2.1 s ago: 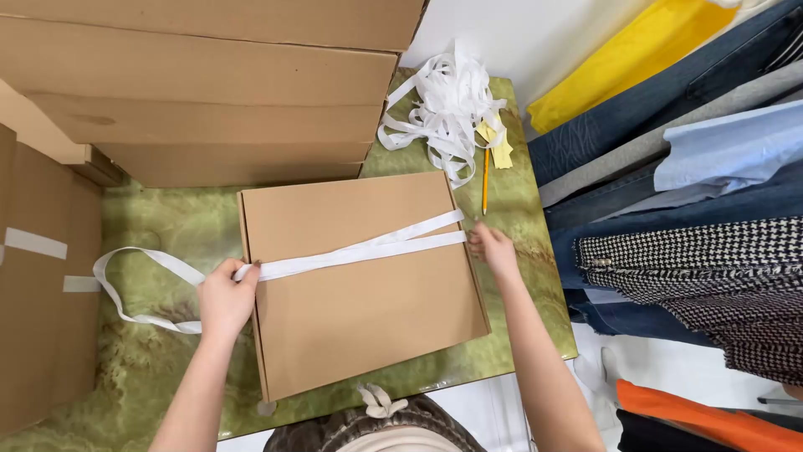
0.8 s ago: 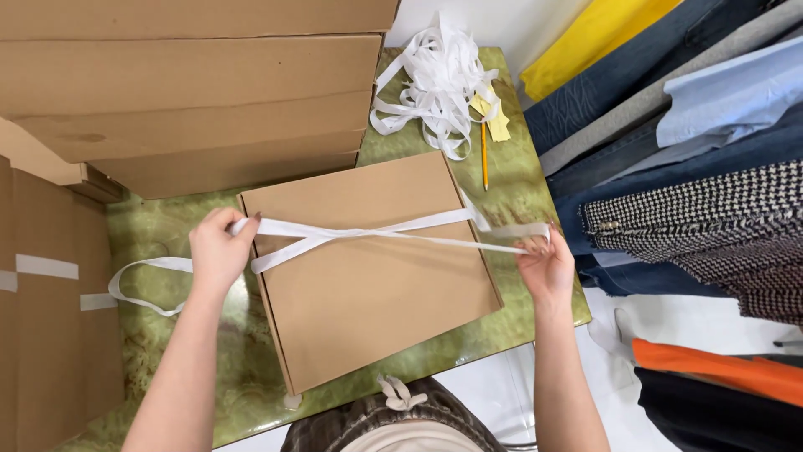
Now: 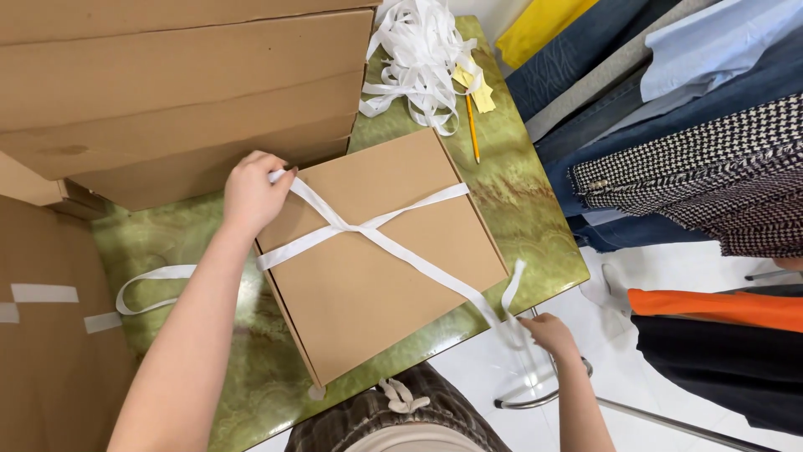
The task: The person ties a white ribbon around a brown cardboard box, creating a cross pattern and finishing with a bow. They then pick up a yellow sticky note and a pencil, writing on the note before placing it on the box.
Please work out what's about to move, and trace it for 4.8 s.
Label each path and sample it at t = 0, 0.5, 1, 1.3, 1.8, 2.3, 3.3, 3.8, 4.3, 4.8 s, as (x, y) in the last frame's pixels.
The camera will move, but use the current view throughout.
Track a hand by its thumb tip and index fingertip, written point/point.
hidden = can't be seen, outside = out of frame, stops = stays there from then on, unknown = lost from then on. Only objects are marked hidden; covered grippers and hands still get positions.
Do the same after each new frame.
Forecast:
flat brown cardboard box: (374, 251) (371, 251) (392, 251) (407, 251) (435, 255) stops
long white ribbon: (355, 229) (357, 232) (373, 245) (394, 259) (428, 284) (429, 282) (439, 265) (442, 259) (434, 258) (441, 257)
left hand: (289, 175)/(282, 178) (307, 173)/(298, 181) (302, 213)/(292, 225) (317, 267)/(309, 279) (366, 310)/(358, 322) (363, 269)/(354, 282) (358, 229)/(353, 236) (354, 227)/(348, 233) (352, 234)/(346, 240) (348, 242)/(343, 246)
right hand: (517, 321)/(531, 324) (460, 274)/(487, 280) (462, 245)/(488, 247) (471, 224)/(494, 222) (491, 221)/(505, 212) (516, 229)/(533, 242) (533, 240)/(533, 240) (523, 206)/(526, 208) (477, 267)/(470, 241) (461, 257)/(471, 249)

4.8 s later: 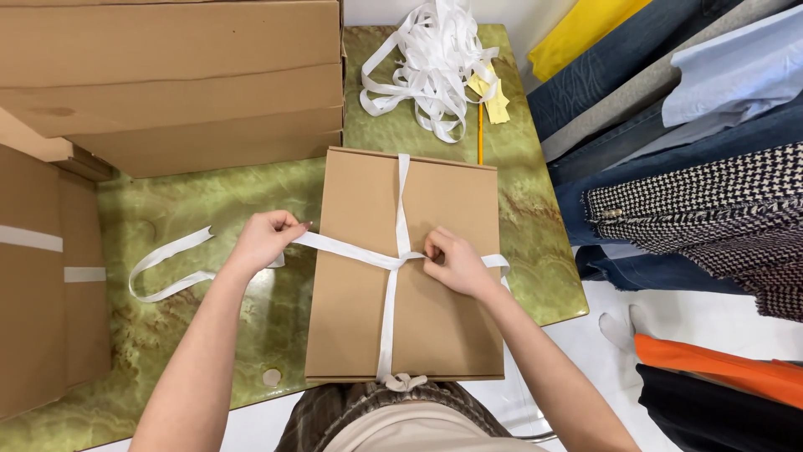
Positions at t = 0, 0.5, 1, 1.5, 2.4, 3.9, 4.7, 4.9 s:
left hand: (304, 232)/(300, 236) (304, 231)/(299, 238) (298, 232)/(293, 239) (298, 234)/(293, 241) (310, 229)/(302, 237) (315, 229)/(316, 238) (337, 201)/(327, 231) (335, 202)/(326, 237)
right hand: (422, 265)/(433, 258) (424, 246)/(426, 258) (445, 249)/(448, 252) (473, 245)/(474, 242) (512, 243)/(509, 232) (494, 236)/(496, 231) (484, 200)/(487, 223) (484, 195)/(487, 214)

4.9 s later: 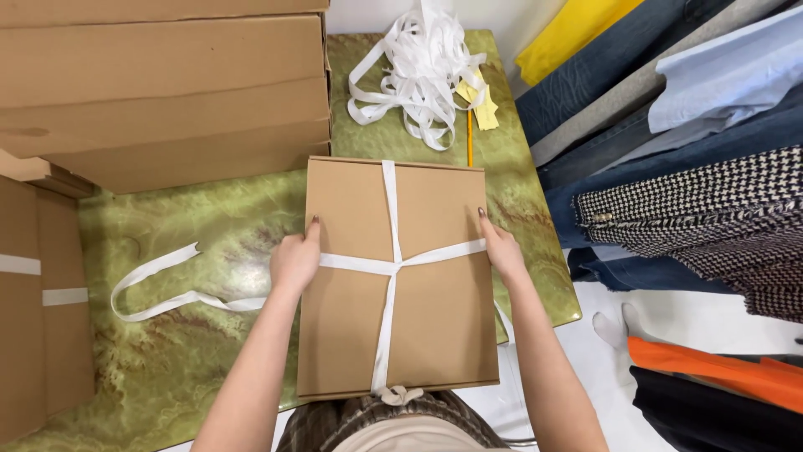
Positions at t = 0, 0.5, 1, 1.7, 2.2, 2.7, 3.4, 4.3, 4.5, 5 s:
flat brown cardboard box: (398, 274) (386, 236) (408, 208) (423, 229) (417, 232) (391, 258) stops
long white ribbon: (395, 266) (385, 256) (403, 239) (416, 236) (405, 235) (374, 271) (373, 268) (352, 293) (344, 298) (341, 299)
left hand: (323, 218)/(315, 252) (247, 222)/(267, 220) (208, 287)/(231, 237) (228, 252)/(270, 222) (240, 254)/(266, 209) (281, 299)/(289, 271) (273, 292)/(269, 271) (142, 250)/(146, 219) (136, 240)/(138, 203) (154, 217)/(159, 178)
right hand: (475, 207)/(479, 225) (525, 175)/(513, 172) (586, 210)/(554, 177) (610, 207)/(575, 186) (560, 194)/(529, 179) (510, 250)/(500, 231) (491, 247)/(496, 233) (460, 190)/(457, 179) (434, 168)/(429, 168) (465, 139)/(464, 124)

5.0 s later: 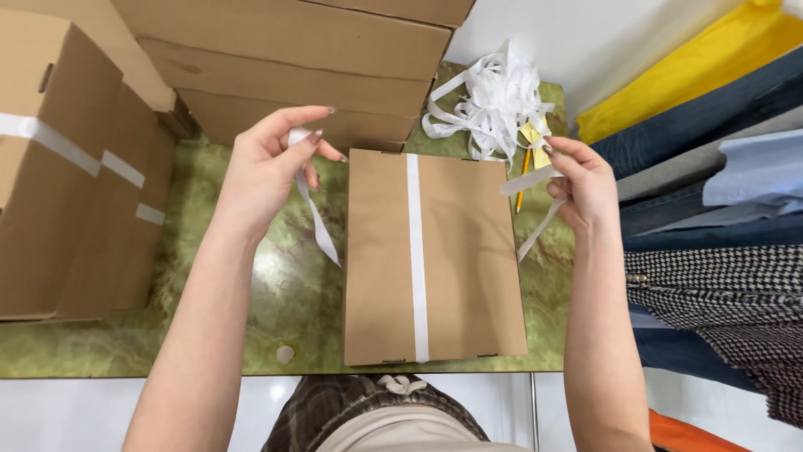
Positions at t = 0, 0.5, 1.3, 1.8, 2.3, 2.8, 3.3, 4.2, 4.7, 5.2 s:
long white ribbon: (417, 257) (421, 257) (412, 260) (419, 283) (417, 278) (415, 275) (412, 266) (421, 233) (423, 236) (421, 253)
left hand: (317, 137)/(328, 110) (342, 150)/(362, 136) (371, 164)/(381, 141) (415, 176)/(432, 167) (394, 185)/(382, 135) (349, 252)/(351, 233) (364, 249)/(364, 248) (410, 236)/(409, 240) (396, 241)/(396, 249) (344, 247)/(341, 225)
right hand: (548, 154)/(550, 141) (625, 117)/(630, 107) (426, 195)/(423, 163) (362, 238)/(356, 226) (375, 224)/(378, 226) (373, 204)/(375, 205) (394, 190)/(403, 189) (502, 193)/(508, 200) (513, 214)/(515, 222) (434, 246)/(428, 252)

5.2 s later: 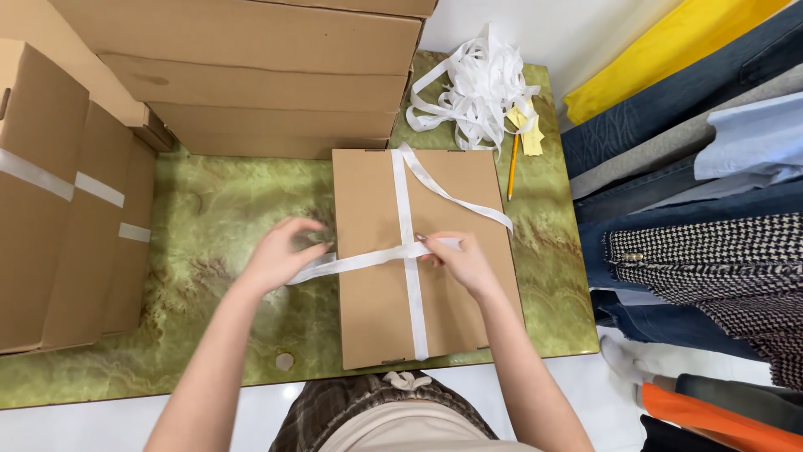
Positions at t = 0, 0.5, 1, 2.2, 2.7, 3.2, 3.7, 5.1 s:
left hand: (329, 251)/(325, 229) (383, 259)/(383, 270) (376, 258)/(377, 266) (378, 253)/(378, 260) (407, 249)/(412, 253) (418, 241)/(422, 246) (419, 239)/(422, 246) (384, 256)/(391, 241)
right hand: (420, 243)/(415, 250) (413, 249)/(416, 258) (414, 245)/(423, 246) (408, 261)/(413, 265) (415, 264)/(414, 265) (441, 259)/(438, 255) (427, 261)/(416, 249) (553, 252)/(552, 250)

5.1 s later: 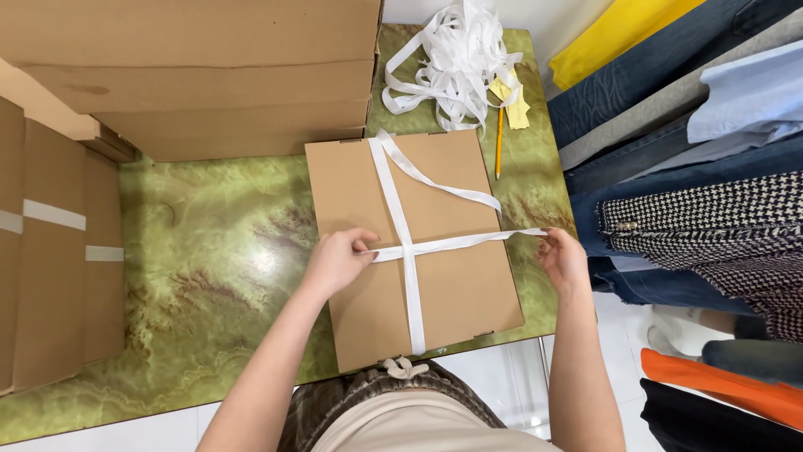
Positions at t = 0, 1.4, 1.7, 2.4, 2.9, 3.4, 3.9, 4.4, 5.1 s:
left hand: (371, 258)/(377, 241) (399, 256)/(396, 225) (398, 257)/(395, 225) (397, 257)/(394, 225) (378, 178)/(373, 151) (410, 182)/(407, 200) (373, 183)/(364, 187) (360, 203)/(348, 198) (394, 211)/(392, 218)
right hand: (547, 233)/(546, 230) (480, 194)/(485, 181) (422, 182)/(428, 179) (456, 143)/(457, 145) (440, 160)/(433, 164) (433, 187)/(430, 190) (428, 191)/(423, 184) (421, 183)/(418, 180) (427, 191)/(422, 186)

